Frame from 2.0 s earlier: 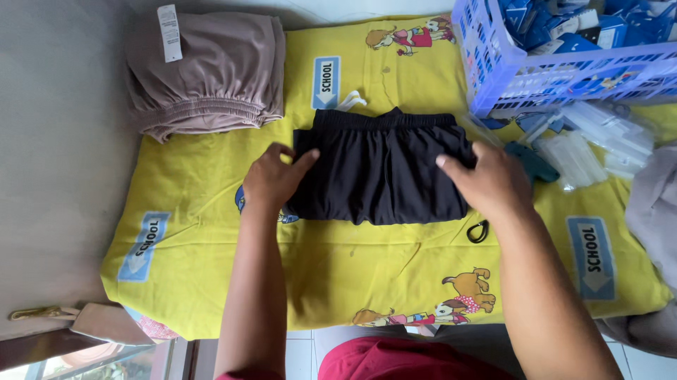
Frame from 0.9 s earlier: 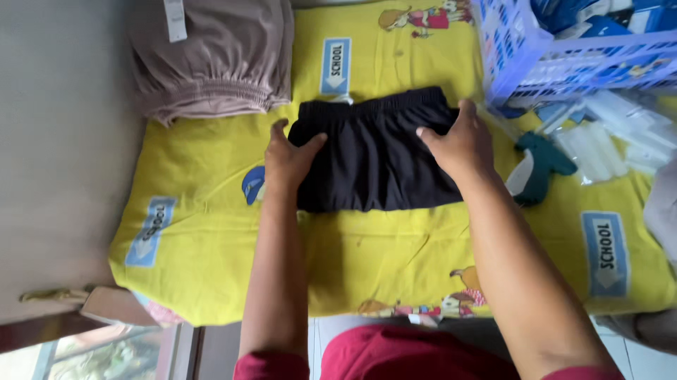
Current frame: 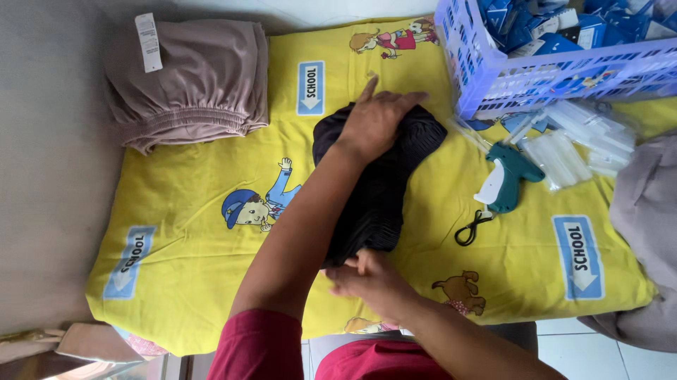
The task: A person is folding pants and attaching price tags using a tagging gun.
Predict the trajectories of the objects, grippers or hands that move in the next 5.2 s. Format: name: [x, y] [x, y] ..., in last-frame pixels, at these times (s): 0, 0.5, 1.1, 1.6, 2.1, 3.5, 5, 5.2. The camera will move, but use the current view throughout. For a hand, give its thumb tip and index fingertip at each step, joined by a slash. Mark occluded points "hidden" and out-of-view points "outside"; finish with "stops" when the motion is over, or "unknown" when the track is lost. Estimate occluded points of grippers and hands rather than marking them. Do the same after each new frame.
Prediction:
black folded pants: [377, 185] [353, 187] [345, 142] [358, 155] [351, 175] [355, 182] [356, 178] [352, 182]
left hand: [384, 130]/[416, 102] [332, 228]/[311, 232] [232, 136]/[291, 126] [304, 171]/[293, 164] [327, 180]/[330, 166] [347, 173]/[346, 170] stops
right hand: [331, 280]/[345, 283] [375, 147]/[396, 108] [414, 113]/[415, 113] [406, 159]/[422, 145] [350, 178]/[354, 172] [361, 173]/[356, 166] [484, 48]/[483, 43] [388, 143]/[377, 134]

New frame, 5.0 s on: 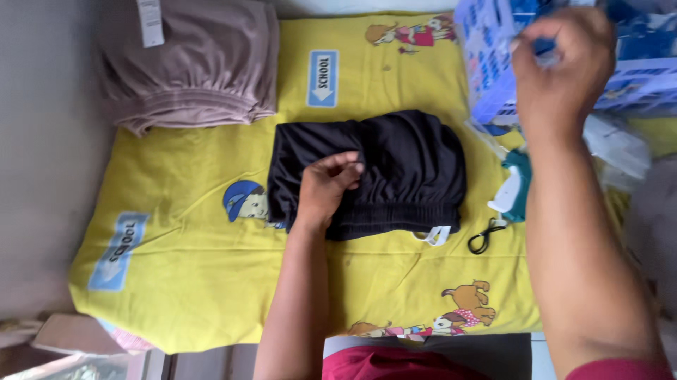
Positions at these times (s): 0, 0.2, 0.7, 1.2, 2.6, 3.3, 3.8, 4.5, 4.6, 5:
black price tag: hidden [388, 140] [383, 154] [380, 156] [386, 154] [382, 153] [383, 155] [376, 145] [379, 150] [385, 147]
left hand: [362, 173]/[359, 161] [363, 171]/[357, 166] [369, 174]/[357, 161] [372, 175]/[360, 158] [341, 166]/[345, 155] [365, 165]/[366, 161] stops
right hand: [523, 51]/[522, 45] [410, 142]/[401, 132] [389, 160]/[388, 151] [380, 161]/[375, 156] [388, 155]/[385, 151] [379, 155]/[379, 156] [379, 157]/[380, 159] [376, 158]/[384, 144] [378, 153]/[385, 145] [384, 149]/[391, 146]

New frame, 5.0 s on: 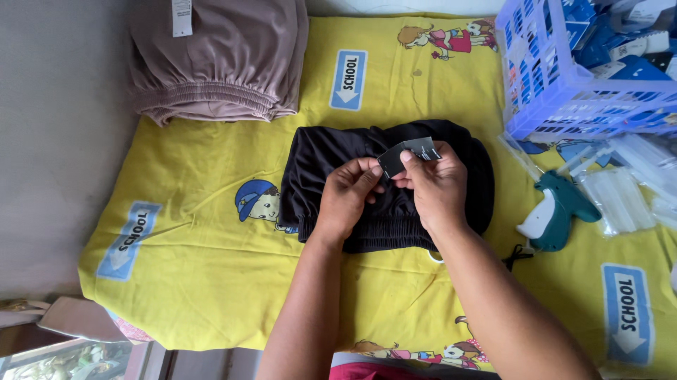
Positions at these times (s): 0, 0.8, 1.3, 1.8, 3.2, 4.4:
black price tag: [407, 156] [407, 155] [405, 155] [405, 152] [418, 142] [415, 148]
green and white tagging gun: [557, 209] [557, 209] [554, 213] [561, 201] [426, 180] [417, 195]
left hand: [379, 174]/[384, 174] [387, 181]/[384, 174] [385, 177]/[383, 175] [386, 178]/[383, 173] [390, 180]/[385, 170] [388, 187]/[393, 173]
right hand: [405, 159]/[413, 156] [393, 176]/[407, 159] [555, 204]/[573, 210] [540, 222]/[602, 203] [422, 204]/[427, 205] [413, 202]/[410, 190]

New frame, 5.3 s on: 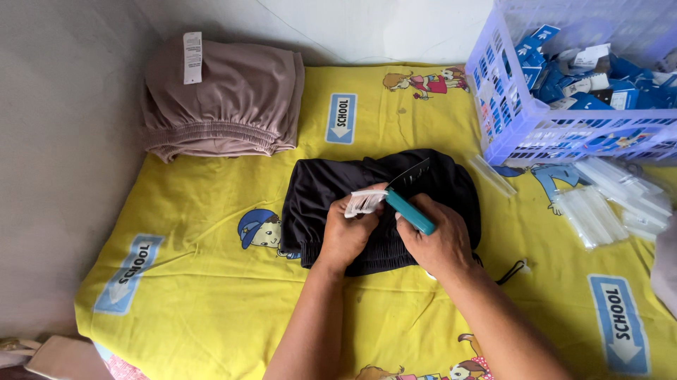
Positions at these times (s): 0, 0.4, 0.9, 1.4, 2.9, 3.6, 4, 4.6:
black folded pants: [383, 218] [384, 219] [380, 214] [384, 216] [331, 183] [305, 177] [298, 184] [221, 89]
black price tag: [408, 175] [406, 175] [395, 190] [400, 190] [340, 131] [373, 154] [319, 135] [214, 22]
green and white tagging gun: [408, 211] [409, 210] [453, 203] [511, 204] [513, 220] [513, 220] [513, 220] hidden
left hand: [381, 218]/[389, 202] [393, 210]/[385, 190] [376, 202]/[376, 194] [370, 201]/[367, 193] [249, 176]/[269, 175] [251, 170]/[287, 158] [221, 188]/[222, 175] [150, 94]/[119, 84]
right hand: [404, 220]/[411, 220] [403, 218]/[409, 216] [434, 215]/[436, 215] [509, 230]/[523, 195] [405, 170]/[394, 171] [374, 174]/[334, 174] [333, 177]/[347, 164] [248, 77]/[279, 74]

